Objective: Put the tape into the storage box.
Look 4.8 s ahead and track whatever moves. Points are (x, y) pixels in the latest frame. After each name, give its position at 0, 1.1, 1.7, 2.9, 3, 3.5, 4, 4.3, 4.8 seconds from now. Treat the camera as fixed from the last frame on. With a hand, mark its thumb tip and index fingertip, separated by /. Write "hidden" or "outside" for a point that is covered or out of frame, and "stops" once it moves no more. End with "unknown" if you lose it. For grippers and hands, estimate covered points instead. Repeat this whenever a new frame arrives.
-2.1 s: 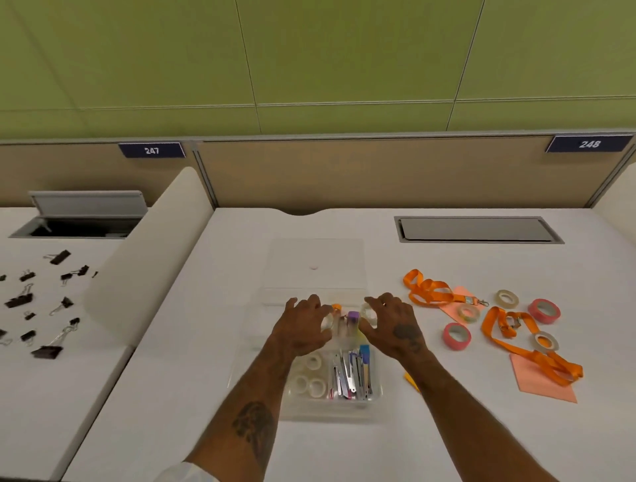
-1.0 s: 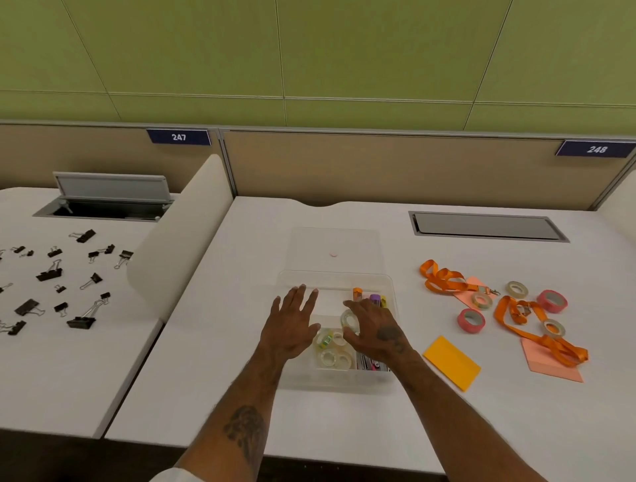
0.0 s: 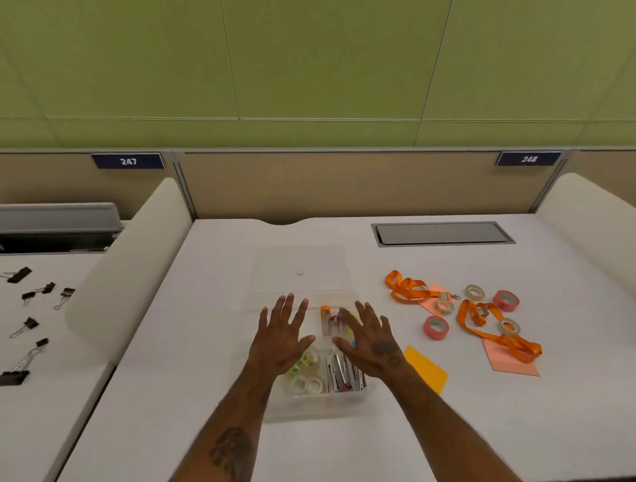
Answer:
clear tape roll: (443, 306) (443, 306) (448, 306) (434, 296) (419, 295) (327, 310) (292, 352) (294, 369) hidden
clear tape roll: (509, 326) hidden (515, 318) (491, 299) (474, 295) (373, 305) (327, 332) (325, 339) (321, 356)
left hand: (313, 332)/(303, 297) (454, 314)/(444, 286) (457, 310)/(445, 289) (441, 297)/(437, 281) (428, 297)/(422, 281) (332, 316)/(328, 296) (299, 361)/(296, 339) (301, 384)/(300, 358) (291, 370)/(288, 324)
right hand: (337, 337)/(345, 306) (496, 324)/(502, 305) (505, 319)/(511, 307) (482, 305)/(485, 293) (465, 302)/(468, 290) (366, 313)/(370, 294) (323, 339)/(327, 314) (321, 347)/(324, 321) (313, 363)/(313, 332)

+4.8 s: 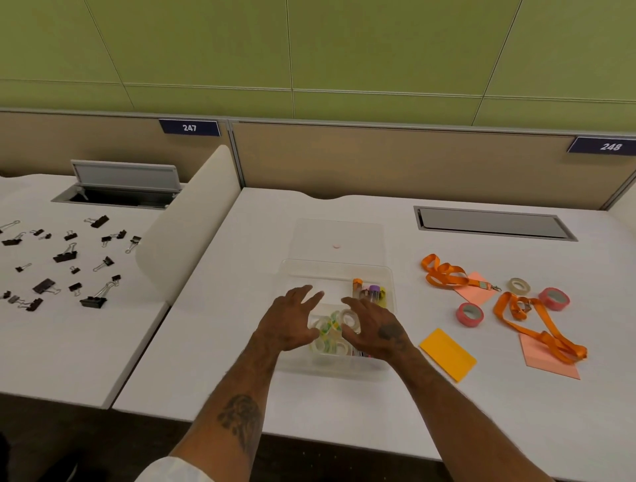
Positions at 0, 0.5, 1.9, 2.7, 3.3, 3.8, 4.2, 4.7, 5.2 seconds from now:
cream tape roll: (518, 285) (518, 285) (518, 285) hidden hidden (488, 263) (430, 268) (358, 310) (334, 328)
left hand: (319, 329)/(321, 288) (324, 323)/(320, 281) (398, 294)/(387, 258) (404, 288)/(387, 270) (404, 287)/(388, 267) (396, 284)/(377, 261) (341, 295)/(328, 273) (312, 313)/(304, 306) (312, 314)/(304, 303)
right hand: (340, 325)/(344, 298) (339, 326)/(345, 297) (430, 304)/(446, 282) (520, 288)/(511, 270) (519, 284)/(515, 273) (488, 269)/(497, 255) (429, 275)/(436, 257) (352, 318)/(355, 290) (335, 324)/(343, 289)

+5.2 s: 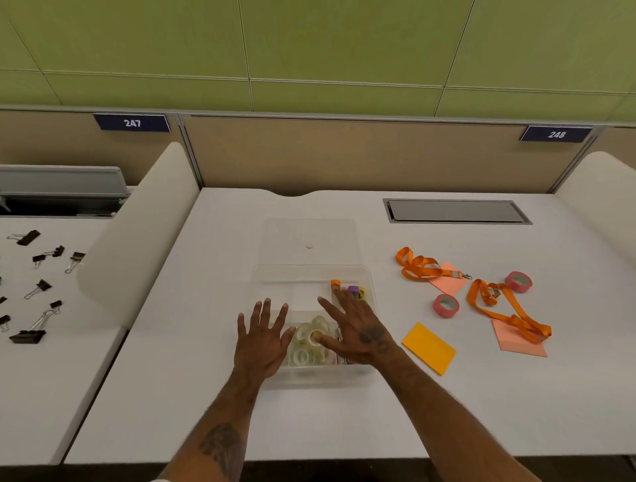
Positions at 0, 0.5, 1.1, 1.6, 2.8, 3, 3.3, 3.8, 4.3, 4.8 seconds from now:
pink tape roll: (445, 305) (445, 305) (445, 305) (445, 305) (451, 303) (446, 297) (424, 287) (348, 282) (306, 289) (307, 293)
pink tape roll: (518, 281) (518, 281) (518, 281) (518, 281) (516, 272) (509, 269) (480, 260) (399, 259) (340, 272) (323, 268)
left hand: (292, 326)/(282, 313) (299, 324)/(287, 301) (390, 293)/(373, 272) (462, 296)/(445, 268) (461, 309)/(448, 289) (457, 304)/(442, 283) (434, 294)/(418, 274) (354, 287)/(344, 270) (314, 294)/(307, 274) (319, 299)/(305, 280)
right hand: (318, 334)/(322, 295) (345, 320)/(356, 282) (438, 299)/(447, 270) (516, 285)/(519, 265) (517, 279)/(522, 262) (509, 276)/(515, 259) (480, 266)/(484, 248) (397, 268)/(398, 247) (337, 280)/(336, 257) (317, 275)/(319, 252)

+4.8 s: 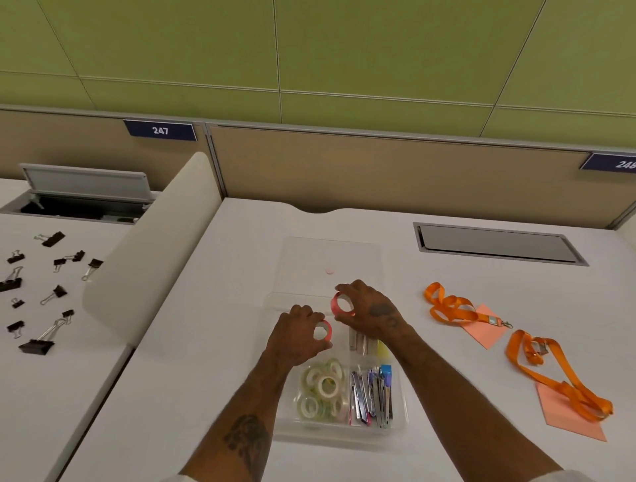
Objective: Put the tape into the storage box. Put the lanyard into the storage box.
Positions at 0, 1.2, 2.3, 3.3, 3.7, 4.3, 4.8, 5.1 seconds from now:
pink tape roll: (342, 304) (335, 323) stops
orange lanyard: (556, 376) (556, 376) (546, 371) (568, 353) (580, 350) (529, 319) (440, 298) (373, 302)
left hand: (334, 341)/(321, 315) (361, 340)/(345, 287) (541, 371)/(515, 326) (571, 394)/(562, 383) (559, 371)/(559, 368) (502, 310)/(511, 307) (436, 293)/(428, 281) (380, 297)/(362, 260)
right hand: (334, 314)/(338, 286) (392, 317)/(406, 288) (566, 359)/(547, 341) (595, 325)/(596, 325) (609, 319)/(608, 320) (564, 298)/(555, 286) (451, 290)/(442, 270) (375, 297)/(370, 288)

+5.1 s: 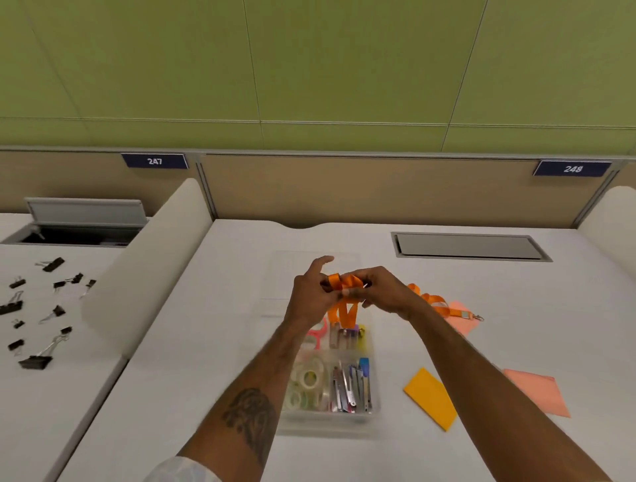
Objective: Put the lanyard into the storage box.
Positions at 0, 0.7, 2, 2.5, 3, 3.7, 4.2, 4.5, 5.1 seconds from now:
orange lanyard: (345, 296) (275, 300) (272, 330) stops
orange lanyard: (435, 303) (435, 303) (435, 303) (435, 303) (432, 303) (432, 299) (426, 260) (404, 272) (321, 277)
left hand: (349, 289)/(332, 259) (276, 347)/(247, 311) (284, 338)/(258, 303) (372, 315)/(347, 276) (433, 317)/(422, 279) (417, 294)/(414, 294) (417, 264)/(416, 260) (406, 270)/(401, 265) (327, 288)/(310, 251)
right hand: (344, 289)/(341, 283) (273, 275)/(274, 280) (313, 296)/(309, 291) (427, 311)/(426, 290) (472, 311)/(468, 303) (473, 309)/(472, 311) (458, 267)/(451, 266) (421, 256)/(411, 255) (327, 272)/(323, 272)

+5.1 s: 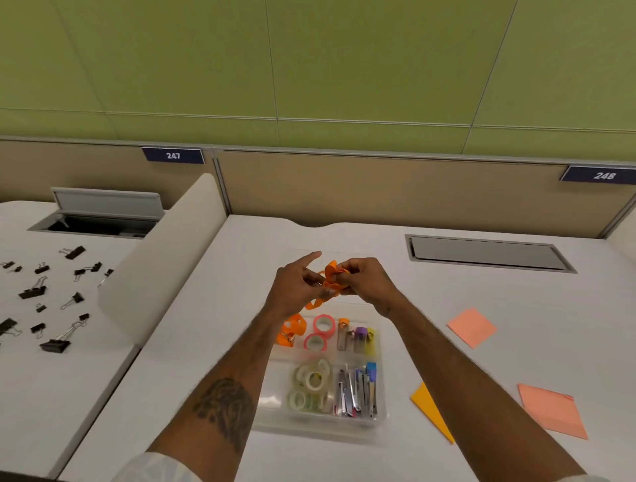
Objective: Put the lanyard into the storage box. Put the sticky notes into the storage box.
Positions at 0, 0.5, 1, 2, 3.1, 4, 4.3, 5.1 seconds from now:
orange lanyard: (331, 279) (290, 306) (276, 316) (274, 321) (280, 323) stops
yellow sticky note pad: (429, 409) (429, 409) (429, 409) (429, 409) (429, 409) (448, 415) (447, 413) (456, 375)
salmon pink sticky note pad: (552, 410) (552, 410) (552, 410) (552, 410) (552, 410) (543, 404) (556, 422) (545, 374)
left hand: (337, 291)/(321, 252) (276, 344)/(255, 305) (281, 352)/(253, 309) (282, 358)/(262, 312) (397, 360)/(380, 305) (437, 429)/(453, 379) (437, 423)/(450, 382) (465, 385)/(446, 364)
right hand: (337, 274)/(333, 274) (291, 285)/(294, 284) (273, 319)/(279, 321) (282, 330)/(289, 321) (423, 342)/(436, 319) (537, 417)/(531, 378) (532, 418)/(543, 391) (550, 355)/(543, 346)

